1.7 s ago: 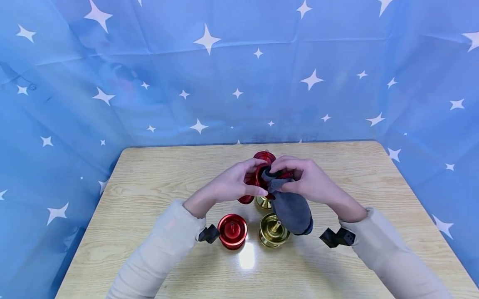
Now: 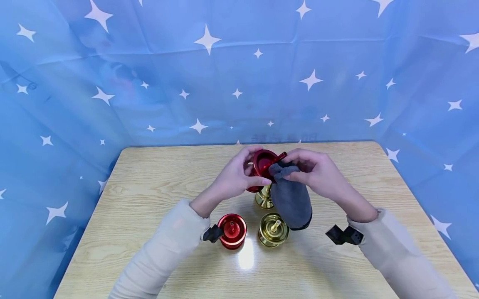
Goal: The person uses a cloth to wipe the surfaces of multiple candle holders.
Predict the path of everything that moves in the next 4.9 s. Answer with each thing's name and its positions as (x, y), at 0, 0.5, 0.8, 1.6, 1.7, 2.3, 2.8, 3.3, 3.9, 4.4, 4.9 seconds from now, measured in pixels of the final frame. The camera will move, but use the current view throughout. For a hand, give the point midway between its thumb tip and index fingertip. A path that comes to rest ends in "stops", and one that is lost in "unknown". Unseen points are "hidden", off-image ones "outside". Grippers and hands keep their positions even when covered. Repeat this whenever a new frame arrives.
red metal candle holder: (261, 169) (267, 181) (260, 172) (262, 170) (262, 170) (259, 166) (261, 169) (258, 166) (258, 166) (258, 169) (251, 164)
dark gray cloth: (290, 198) (300, 188) (290, 193) (294, 190) (293, 190) (287, 193) (292, 192) (285, 194) (286, 193) (293, 192) (294, 191)
left hand: (274, 165) (276, 175) (273, 168) (271, 161) (272, 162) (273, 164) (272, 162) (270, 163) (270, 162) (268, 161) (257, 151)
right hand: (289, 170) (287, 164) (290, 166) (292, 161) (290, 162) (285, 165) (289, 164) (283, 165) (284, 166) (287, 161) (299, 167)

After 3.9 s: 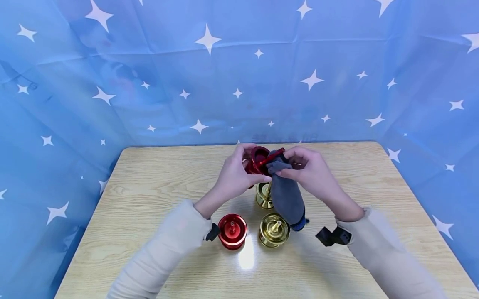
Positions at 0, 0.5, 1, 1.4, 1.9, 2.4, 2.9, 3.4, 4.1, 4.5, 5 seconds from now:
red metal candle holder: (258, 166) (259, 170) (251, 165) (258, 169) (262, 168) (266, 165) (266, 168) (268, 165) (267, 169) (269, 165) (265, 168)
left hand: (270, 162) (269, 161) (257, 151) (266, 154) (267, 161) (274, 170) (277, 173) (270, 171) (273, 171) (271, 169) (276, 175)
right hand: (285, 166) (288, 161) (299, 167) (288, 169) (289, 163) (292, 162) (285, 159) (295, 162) (290, 162) (293, 164) (286, 166)

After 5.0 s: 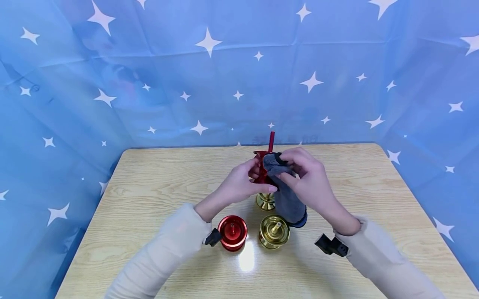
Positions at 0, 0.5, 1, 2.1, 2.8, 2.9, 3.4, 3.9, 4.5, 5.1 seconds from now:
red metal candle holder: (265, 169) (267, 168) (266, 169) (266, 171) (265, 175) (264, 175) (223, 185) (197, 218) (194, 235) (193, 236)
dark gray cloth: (287, 194) (286, 192) (288, 193) (291, 196) (289, 198) (289, 198) (303, 196) (308, 197) (312, 196) (345, 192)
left hand: (276, 176) (270, 174) (274, 174) (276, 178) (267, 162) (266, 163) (227, 181) (200, 216) (198, 233) (195, 235)
right hand: (286, 167) (292, 167) (287, 168) (295, 172) (292, 174) (293, 174) (322, 165) (333, 168) (341, 167) (366, 162)

